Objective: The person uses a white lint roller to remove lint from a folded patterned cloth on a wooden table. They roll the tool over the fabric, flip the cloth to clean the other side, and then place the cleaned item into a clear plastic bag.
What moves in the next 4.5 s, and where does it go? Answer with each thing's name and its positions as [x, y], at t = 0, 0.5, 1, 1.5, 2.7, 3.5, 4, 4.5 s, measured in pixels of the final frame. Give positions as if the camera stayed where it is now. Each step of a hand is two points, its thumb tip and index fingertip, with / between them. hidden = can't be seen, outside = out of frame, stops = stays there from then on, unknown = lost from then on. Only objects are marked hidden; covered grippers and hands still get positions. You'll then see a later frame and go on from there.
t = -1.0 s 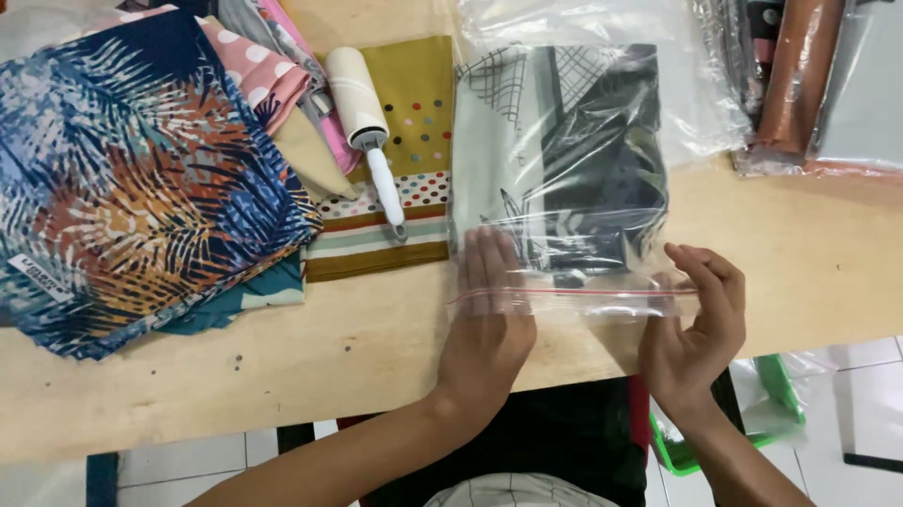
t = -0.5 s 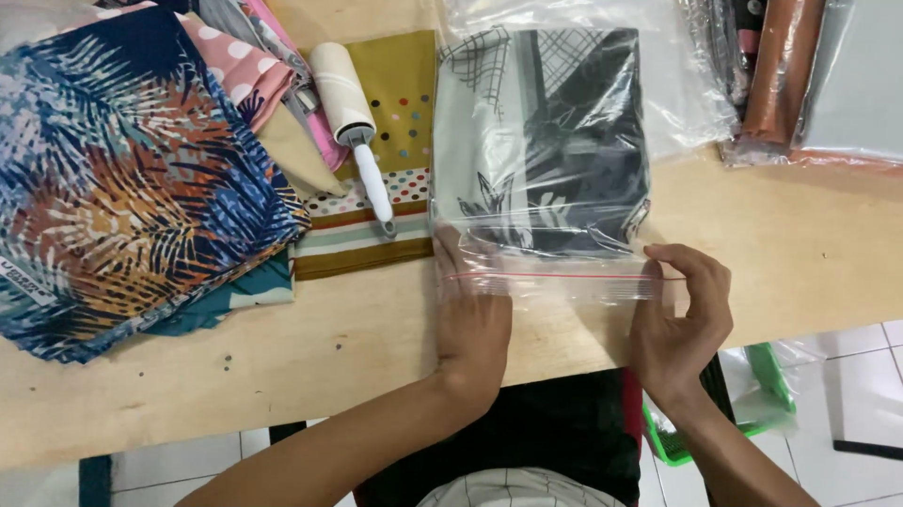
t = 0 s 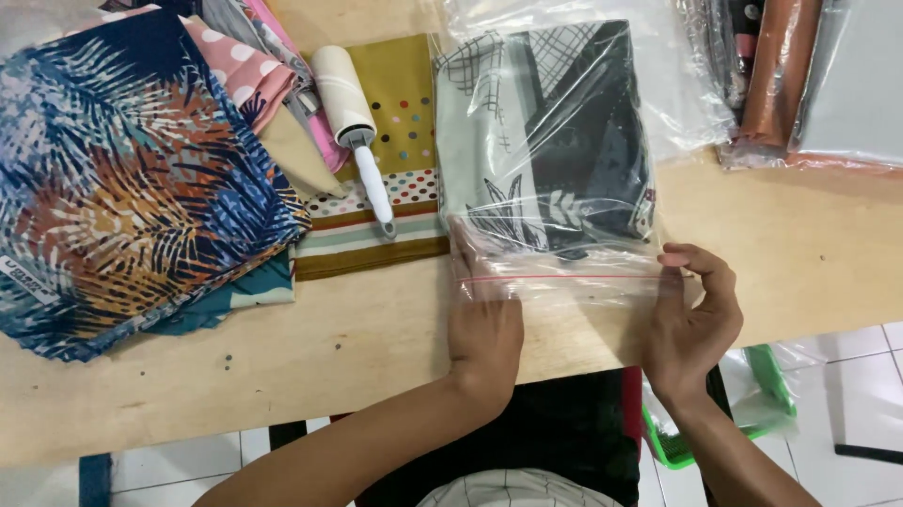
clear zip bag with red seal: [547, 166] [547, 180] [540, 174] [535, 171] [561, 202] [556, 191] [553, 194] [549, 196]
folded grey and black patterned cloth: [543, 141] [542, 148] [541, 146] [547, 145] [552, 168] [547, 161] [545, 164] [540, 163]
left hand: [490, 298]/[489, 252] [556, 277]/[564, 266] [583, 264]/[589, 250] [604, 260]/[599, 272] [457, 95]/[428, 89] [450, 117]/[441, 93] [465, 122]/[460, 93] [475, 144]/[459, 98]
right hand: [678, 269]/[665, 262] [613, 329]/[616, 339] [479, 146]/[457, 98] [444, 55]/[422, 56] [484, 134]/[461, 127] [516, 114]/[524, 103] [515, 276]/[495, 207] [505, 300]/[509, 216]

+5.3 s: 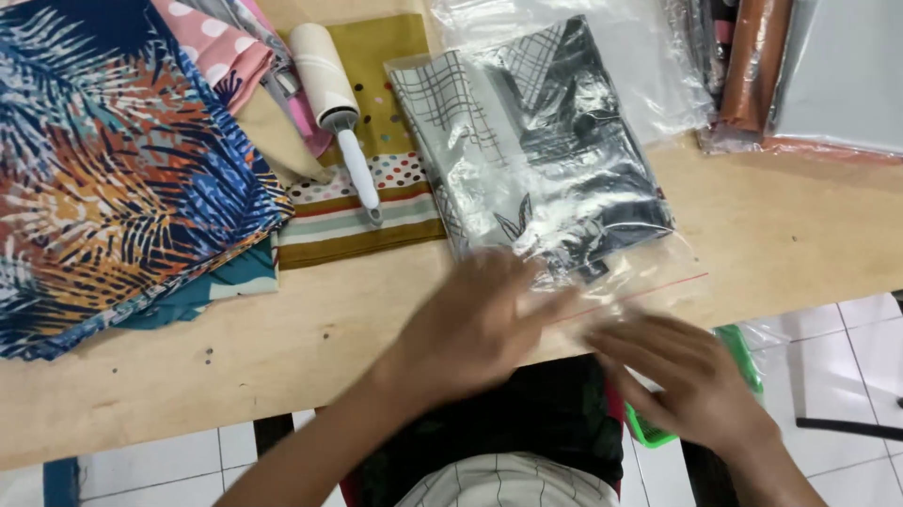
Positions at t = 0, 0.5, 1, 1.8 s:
clear zip bag with red seal: [543, 172] [542, 180] [513, 194] [528, 202]
folded grey and black patterned cloth: [533, 152] [532, 156] [507, 176] [515, 175]
left hand: [536, 305]/[567, 277] [489, 372]/[498, 350] [475, 341]/[492, 324] [490, 348]/[483, 355]
right hand: [609, 354]/[606, 342] [633, 318]/[624, 302] [542, 360]/[544, 326] [581, 105]/[608, 97]

